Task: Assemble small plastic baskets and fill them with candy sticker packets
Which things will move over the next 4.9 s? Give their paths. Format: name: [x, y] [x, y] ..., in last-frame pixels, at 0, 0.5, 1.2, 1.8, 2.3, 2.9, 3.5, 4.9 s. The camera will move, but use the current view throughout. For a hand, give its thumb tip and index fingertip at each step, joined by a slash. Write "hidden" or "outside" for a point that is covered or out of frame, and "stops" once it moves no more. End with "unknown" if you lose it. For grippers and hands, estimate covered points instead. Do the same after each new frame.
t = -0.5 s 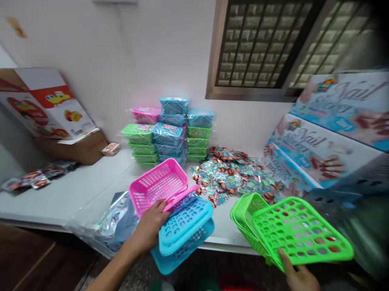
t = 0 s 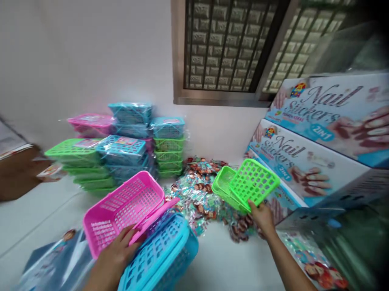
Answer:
green plastic baskets with lids: [244, 186] [240, 164] [243, 164] stops
pink plastic basket: [123, 212] [203, 152] [226, 144] [225, 147] [222, 149] [221, 151] [203, 161] [196, 244]
pink plastic basket: [123, 215] [203, 154] [226, 145] [225, 149] [222, 151] [221, 153] [203, 163] [198, 244]
pink basket lids: [155, 219] [210, 175] [225, 158] [220, 168] stops
blue plastic baskets: [176, 263] [200, 206] [215, 170] [218, 170] [224, 184] stops
blue perforated lid: [155, 255] [218, 196] [232, 172] [238, 175] [239, 181] [240, 195] [243, 196] [243, 196]
blue perforated lid: [161, 263] [220, 212] [223, 205] stops
left hand: [133, 250]/[144, 240] [207, 179]/[209, 178] [220, 165]/[226, 160] [216, 175]/[229, 168] [218, 157]/[217, 155] [219, 156]/[217, 159] [202, 170]/[201, 172] [189, 258]/[184, 256]
right hand: [248, 200]/[250, 206] [247, 167]/[250, 167] [242, 176]/[242, 168] [254, 178]/[251, 175] [256, 181]/[255, 182] [252, 195]/[250, 197] [236, 191]/[239, 187] [213, 253]/[209, 236]

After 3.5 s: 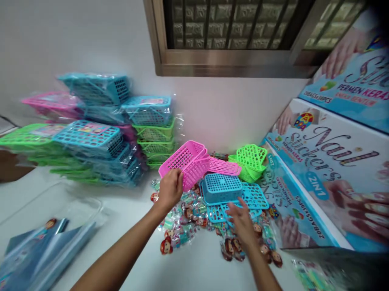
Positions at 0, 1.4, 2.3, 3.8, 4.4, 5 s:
pink plastic basket: [184, 164] [150, 290] outside outside stops
pink plastic basket: [185, 167] [154, 283] outside hidden [234, 172] [234, 172]
red-haired doll candy packet: [173, 241] [173, 241] [173, 241] [173, 241] [185, 274] outside
left hand: [183, 176]/[183, 177] outside outside outside outside outside
right hand: [233, 206]/[239, 198] outside/[182, 270] outside/[166, 283] unknown

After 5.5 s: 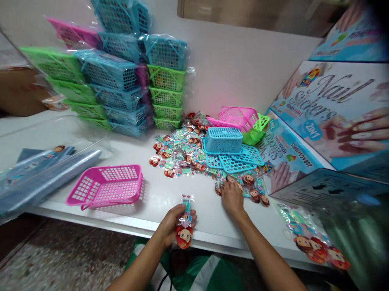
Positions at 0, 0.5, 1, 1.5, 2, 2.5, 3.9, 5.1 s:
brown-haired doll candy packet: [222, 186] [193, 204] [184, 216] [177, 216] hidden hidden hidden hidden
brown-haired doll candy packet: hidden [211, 193] [205, 198] [175, 210] [186, 215] [195, 214] [191, 217] hidden
brown-haired doll candy packets: hidden hidden hidden hidden [233, 185] [236, 186] [189, 212] [190, 217]
left hand: [187, 205]/[189, 208] [192, 204]/[193, 203] [190, 204]/[188, 202] [181, 202]/[178, 199] [190, 207]/[188, 203] [197, 207]/[195, 201] [194, 202]/[194, 204] [194, 205]/[196, 203]
right hand: [224, 187]/[225, 181] [191, 232]/[182, 222] [203, 197]/[208, 185] [186, 198]/[185, 199] [233, 188]/[243, 182] [235, 194]/[233, 191] [195, 214]/[192, 203] [260, 190]/[260, 187]

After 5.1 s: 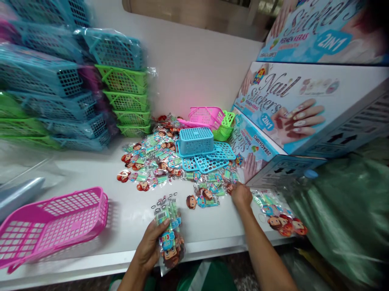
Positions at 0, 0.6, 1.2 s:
brown-haired doll candy packet: [232, 184] [224, 187] [215, 208]
left hand: [171, 220]/[174, 216] [166, 221]/[170, 210] [174, 227]/[179, 212]
right hand: [236, 184]/[235, 181] [214, 188]/[213, 183] [223, 195]/[220, 194]

